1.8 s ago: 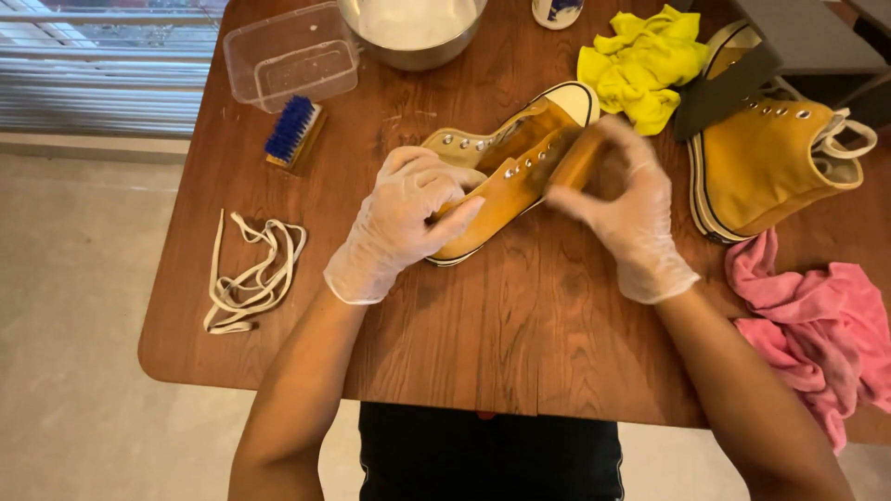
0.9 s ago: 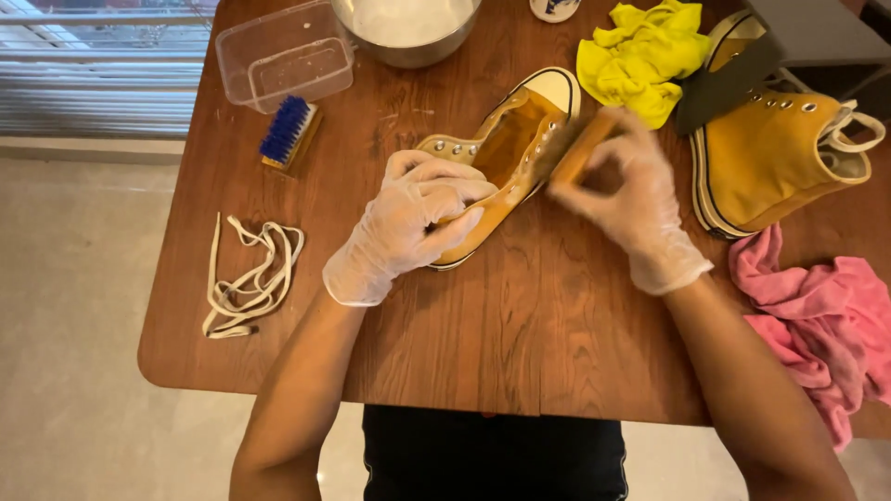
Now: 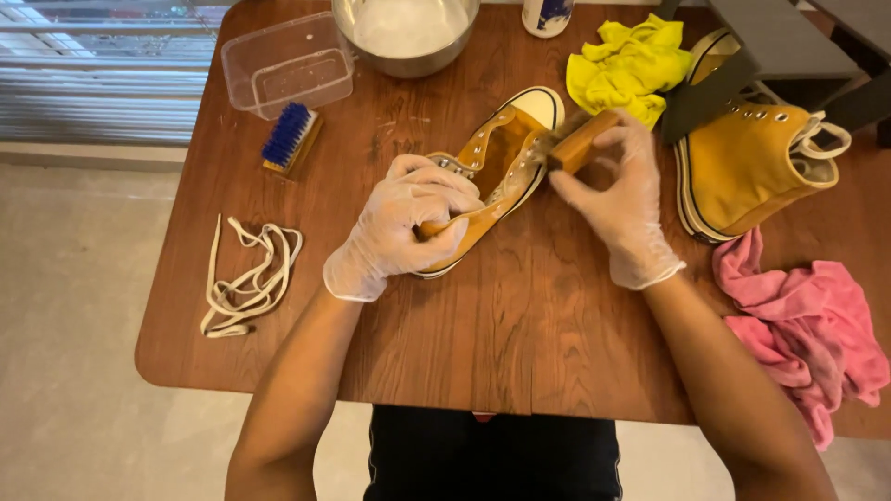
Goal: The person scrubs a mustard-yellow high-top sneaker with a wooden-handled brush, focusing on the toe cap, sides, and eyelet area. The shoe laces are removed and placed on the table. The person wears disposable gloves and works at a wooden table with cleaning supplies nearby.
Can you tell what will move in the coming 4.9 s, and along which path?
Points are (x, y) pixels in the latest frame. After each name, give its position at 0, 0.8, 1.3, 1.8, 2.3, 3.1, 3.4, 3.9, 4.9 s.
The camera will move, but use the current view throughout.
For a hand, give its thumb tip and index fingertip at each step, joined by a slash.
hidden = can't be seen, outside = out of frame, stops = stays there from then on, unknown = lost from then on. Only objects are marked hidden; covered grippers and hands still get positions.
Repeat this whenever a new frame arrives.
wooden brush with dark bristles: (579, 143) (566, 148) (578, 135) (538, 166) (542, 160) (512, 199) (551, 167) (599, 143) (547, 153)
left hand: (472, 217)/(433, 237) (457, 202)/(465, 207) (464, 212)/(482, 200) (465, 213)/(484, 202) (471, 231)/(485, 221) (475, 214)/(483, 211) (475, 210)/(480, 207) (491, 231)/(482, 234) (485, 223)/(479, 230)
right hand: (547, 181)/(598, 147) (546, 177)/(579, 164) (558, 161)/(588, 149) (522, 197)/(549, 183) (531, 202)/(564, 172) (494, 242)/(526, 207) (530, 200)/(571, 179) (603, 151)/(628, 126) (557, 171)/(561, 126)

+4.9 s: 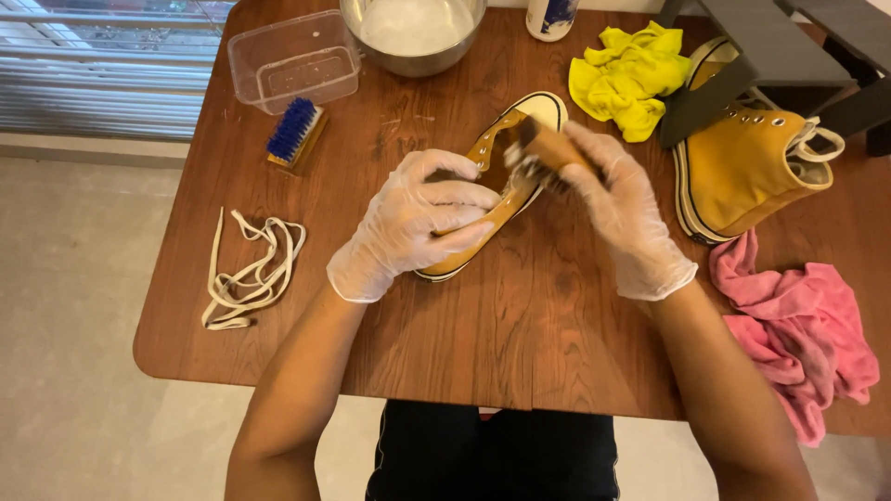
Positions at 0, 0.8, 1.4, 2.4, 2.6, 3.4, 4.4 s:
mustard-yellow high-top sneaker without laces: (490, 186) (483, 181) (479, 180) (479, 172) (478, 170) (477, 174) (478, 166)
wooden brush with dark bristles: (551, 152) (520, 183) (545, 168) (468, 237) (520, 178) (514, 190) (512, 195)
left hand: (493, 218)/(486, 224) (464, 193)/(460, 202) (469, 160)/(466, 162) (488, 158)/(488, 161) (485, 158)/(484, 177) (504, 127)/(499, 182) (528, 127)/(516, 184)
right hand: (561, 169)/(565, 125) (544, 189)/(528, 160) (509, 202)/(568, 147) (456, 301)/(488, 248) (485, 225)/(539, 194) (484, 237)/(535, 201) (476, 246)/(532, 206)

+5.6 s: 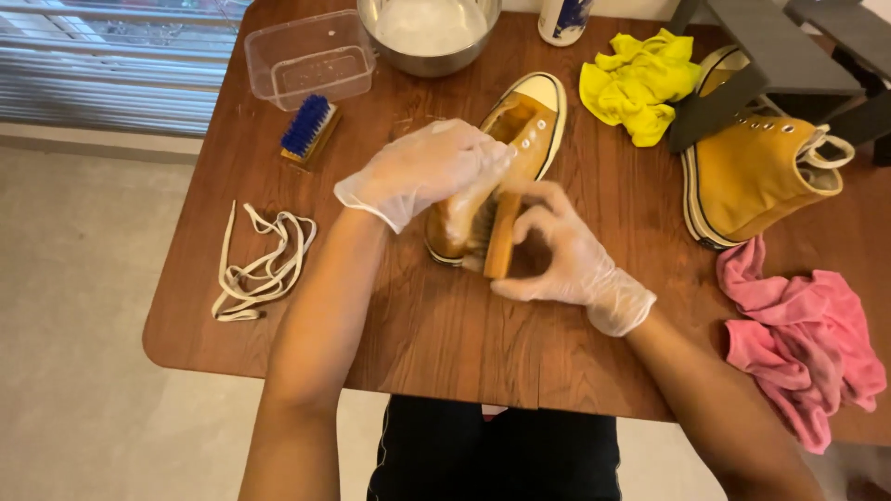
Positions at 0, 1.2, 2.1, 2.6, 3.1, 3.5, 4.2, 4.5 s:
mustard-yellow high-top sneaker without laces: (497, 167) (500, 173) (499, 197) (511, 194) (511, 151) (502, 147) (525, 115) (524, 114)
wooden brush with dark bristles: (497, 234) (481, 255) (656, 136) (581, 233) (540, 223) (523, 253) (556, 182) (528, 214)
left hand: (507, 151)/(490, 181) (517, 169)/(525, 176) (514, 264)/(471, 275) (532, 205)/(516, 223) (523, 149)/(517, 165) (510, 212)/(523, 205) (524, 133)/(539, 131) (516, 128)/(535, 132)
right hand: (488, 295)/(516, 240) (470, 308)/(504, 263) (632, 164)/(670, 161) (547, 270)/(590, 249) (521, 261)/(550, 235) (516, 292)/(517, 265) (536, 221)/(567, 190) (533, 247)/(522, 182)

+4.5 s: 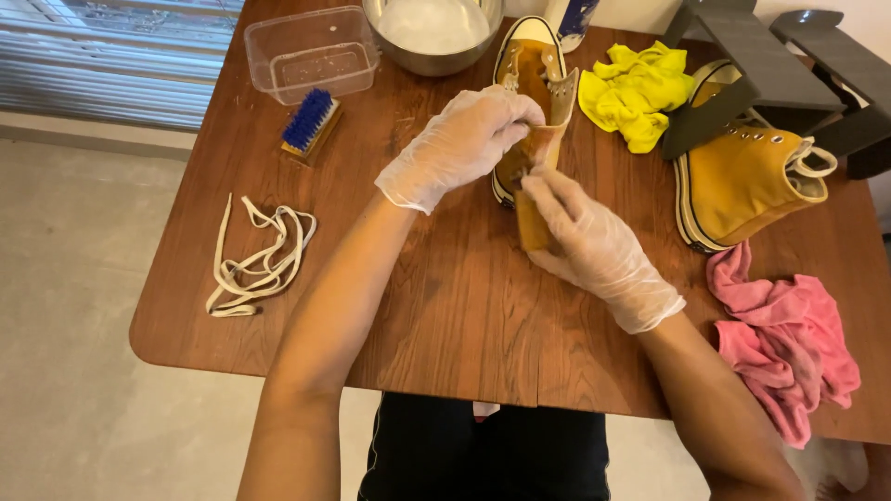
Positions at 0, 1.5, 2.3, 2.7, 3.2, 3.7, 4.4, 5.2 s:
wooden brush with dark bristles: (532, 213) (552, 181) (556, 183) (580, 185) (575, 204) (603, 191) (612, 188) (617, 188)
left hand: (524, 128)/(541, 132) (530, 149)/(550, 150) (533, 148)/(562, 92) (536, 148)/(561, 94) (524, 186)/(577, 146) (508, 179)/(582, 136) (517, 190)/(592, 154) (497, 149)/(573, 144)
right hand: (534, 246)/(529, 180) (544, 222)/(573, 149) (548, 229)/(582, 145) (564, 223)/(609, 139) (559, 253)/(596, 157) (579, 243)/(634, 145) (587, 240)/(643, 141) (593, 241)/(652, 141)

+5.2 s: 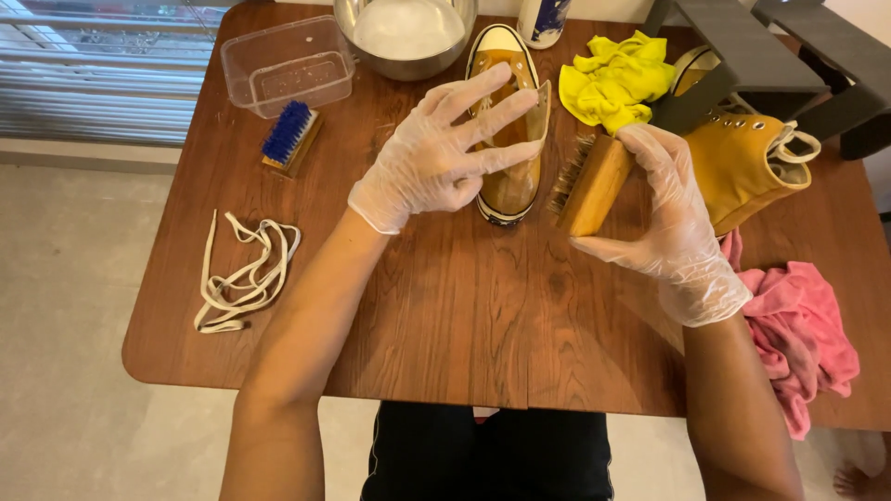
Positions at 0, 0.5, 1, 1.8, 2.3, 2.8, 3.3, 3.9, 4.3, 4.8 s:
wooden brush with dark bristles: (590, 185) (593, 186) (587, 186) (577, 191) (575, 192) (573, 195) (573, 196) (553, 194) (533, 200) (536, 189)
left hand: (470, 152)/(542, 143) (460, 136)/(517, 147) (470, 141)/(504, 144) (460, 161)/(486, 117) (474, 148)/(481, 174) (439, 146)/(469, 84) (473, 171)/(484, 101) (462, 155)/(499, 136) (479, 143)/(537, 118) (518, 144)/(548, 103)
right hand: (571, 239)/(621, 136) (572, 243)/(622, 135) (567, 240)/(615, 136) (558, 245)/(602, 142) (555, 244)/(597, 145) (554, 248)/(595, 145) (555, 249)/(592, 146) (533, 237)/(589, 163) (519, 216)/(549, 166) (519, 215)/(555, 160)

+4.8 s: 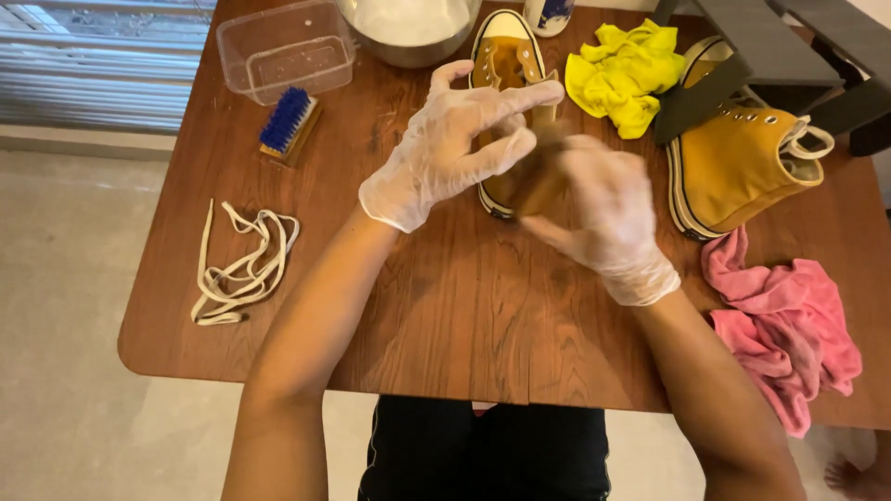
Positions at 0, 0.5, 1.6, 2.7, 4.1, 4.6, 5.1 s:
mustard-yellow high-top sneaker without laces: (511, 116) (510, 116) (507, 117) (506, 116) (513, 185) (457, 170) (442, 164)
wooden brush with dark bristles: (543, 182) (530, 210) (569, 169) (560, 179) (723, 117) (714, 129) (555, 171)
left hand: (527, 135)/(559, 93) (513, 155)/(552, 98) (516, 145)/(550, 91) (504, 116)/(504, 119) (556, 199)/(545, 205) (514, 136)/(483, 159) (528, 156)/(538, 151)
right hand: (524, 208)/(563, 153) (524, 230)/(525, 177) (536, 199)/(621, 142) (533, 216)/(609, 134) (652, 164)/(812, 71) (644, 185)/(793, 82) (512, 218)/(592, 127)

